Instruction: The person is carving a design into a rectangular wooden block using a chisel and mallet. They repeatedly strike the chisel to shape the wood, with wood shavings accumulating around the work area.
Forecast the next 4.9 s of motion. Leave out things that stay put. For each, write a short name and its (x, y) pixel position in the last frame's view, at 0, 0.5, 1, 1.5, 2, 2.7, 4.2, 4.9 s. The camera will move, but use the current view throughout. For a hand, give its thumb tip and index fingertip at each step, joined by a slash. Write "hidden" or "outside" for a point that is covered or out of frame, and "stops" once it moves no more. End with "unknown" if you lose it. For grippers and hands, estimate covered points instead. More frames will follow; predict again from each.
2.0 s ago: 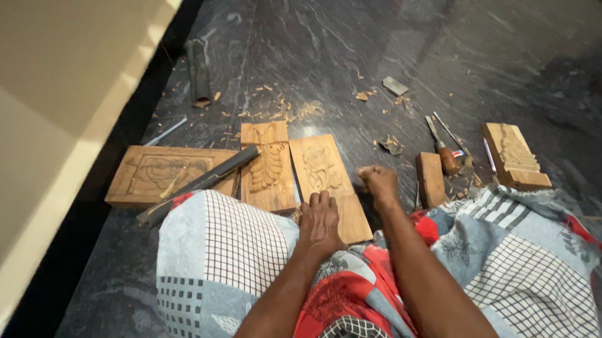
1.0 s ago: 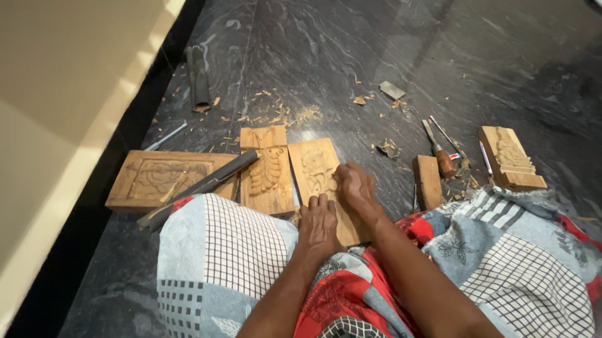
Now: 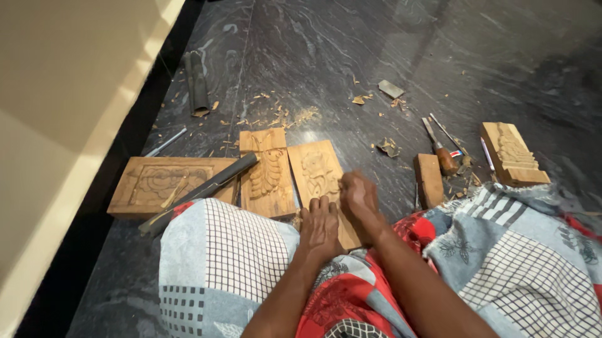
small folded piece of sandpaper: (341, 184) (334, 176) (342, 177) (349, 177) (355, 178) (343, 182) hidden (335, 182)
right hand: (344, 179)/(343, 182) (339, 178)/(338, 178) (334, 184)/(335, 184) (339, 184)/(339, 183) (355, 176)/(353, 178) (343, 181)/(345, 183) (331, 191)/(334, 189) (334, 181)/(336, 182)

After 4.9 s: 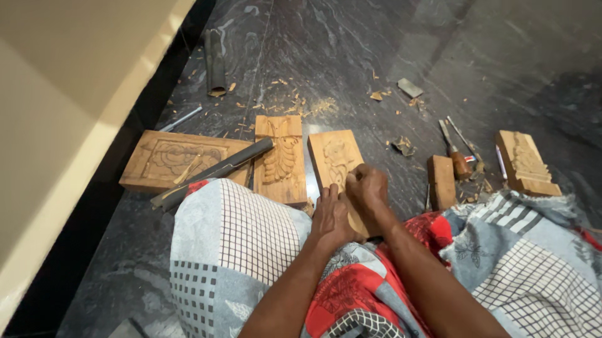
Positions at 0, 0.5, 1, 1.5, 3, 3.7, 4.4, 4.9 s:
small folded piece of sandpaper: (351, 176) (359, 174) (367, 173) (374, 172) (350, 182) stops
right hand: (350, 175)/(352, 175) (350, 176)/(351, 178) (356, 169)/(353, 171) (372, 170)/(371, 173) (352, 184)/(350, 183) stops

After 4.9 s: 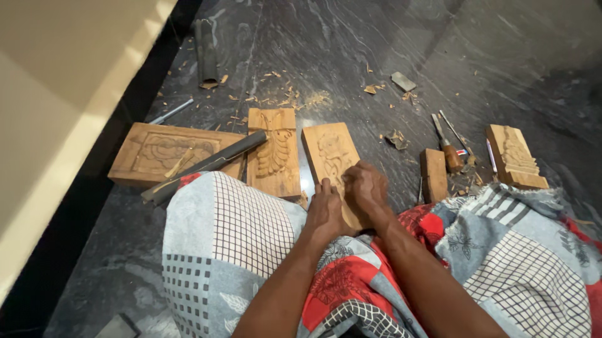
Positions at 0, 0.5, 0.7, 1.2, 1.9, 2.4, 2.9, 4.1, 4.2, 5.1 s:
small folded piece of sandpaper: (346, 177) (349, 174) (356, 170) (354, 178) (353, 179) (350, 173) (352, 171) (347, 180) (348, 177) (357, 167)
right hand: (348, 177)/(347, 177) (349, 174)/(351, 173) (356, 169)/(359, 168) (351, 178)/(352, 174) (351, 180)/(354, 177) (351, 172)/(353, 172) (351, 173)/(353, 171) (346, 180)/(352, 181) (346, 176)/(351, 176) (362, 167)/(361, 166)

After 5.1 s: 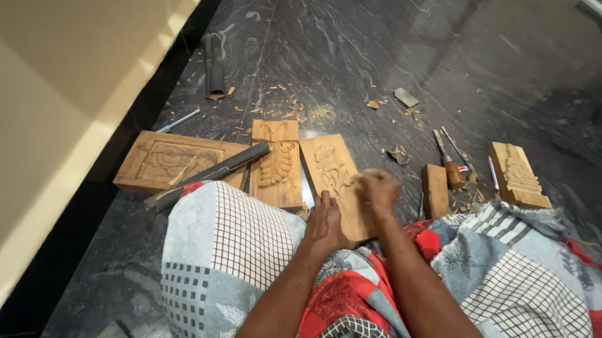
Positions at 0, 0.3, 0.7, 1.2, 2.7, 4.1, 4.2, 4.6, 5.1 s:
small folded piece of sandpaper: (357, 178) (362, 183) (352, 190) (345, 191) (354, 181) (353, 183) (361, 183) (362, 180) (346, 183)
right hand: (362, 179)/(361, 177) (363, 182)/(364, 183) (355, 190)/(360, 186) (353, 187)/(358, 188) (355, 181)/(354, 179) (352, 186)/(349, 189) (358, 183)/(356, 185) (361, 180)/(358, 181) (349, 184)/(347, 183)

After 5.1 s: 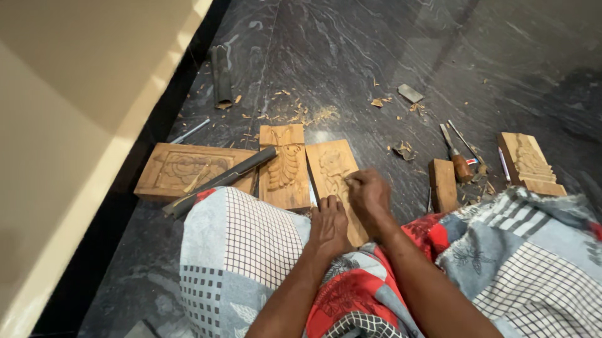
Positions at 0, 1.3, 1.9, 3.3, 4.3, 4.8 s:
small folded piece of sandpaper: (351, 181) (342, 181) hidden (338, 185) (338, 194) (340, 191)
left hand: (362, 247)/(337, 207) (362, 238)/(351, 219) (361, 239)/(348, 212) (357, 244)/(346, 217) (355, 243)/(337, 210) (351, 240)/(336, 208)
right hand: (354, 182)/(351, 181) (348, 185)/(345, 184) (347, 187)/(345, 187) (341, 189)/(338, 185) (344, 196)/(344, 194) (346, 197)/(344, 194)

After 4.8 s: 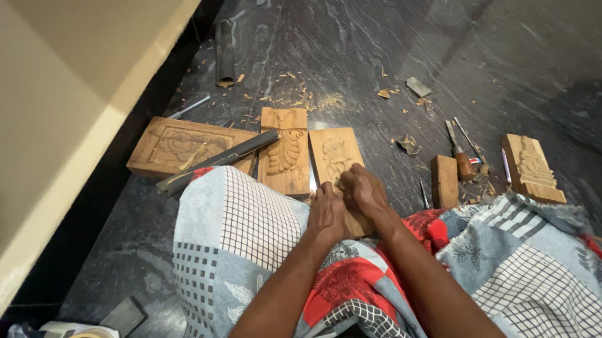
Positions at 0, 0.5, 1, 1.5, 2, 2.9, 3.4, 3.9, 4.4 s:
small folded piece of sandpaper: (341, 182) (341, 184) (376, 168) (349, 180) (344, 183) (341, 184) (343, 179) (344, 181) (379, 166)
left hand: (349, 232)/(336, 199) (353, 236)/(336, 199) (354, 236)/(330, 199) (355, 236)/(333, 200) (349, 235)/(337, 207) (347, 237)/(333, 213) (342, 212)/(338, 205) (347, 232)/(338, 210) (352, 236)/(336, 210)
right hand: (347, 189)/(345, 186) (343, 187)/(344, 183) (375, 165)/(372, 165) (342, 183)/(345, 178) (341, 178)/(346, 180) (340, 180)/(348, 182) (342, 180)/(351, 182) (342, 180)/(348, 182) (375, 163)/(376, 165)

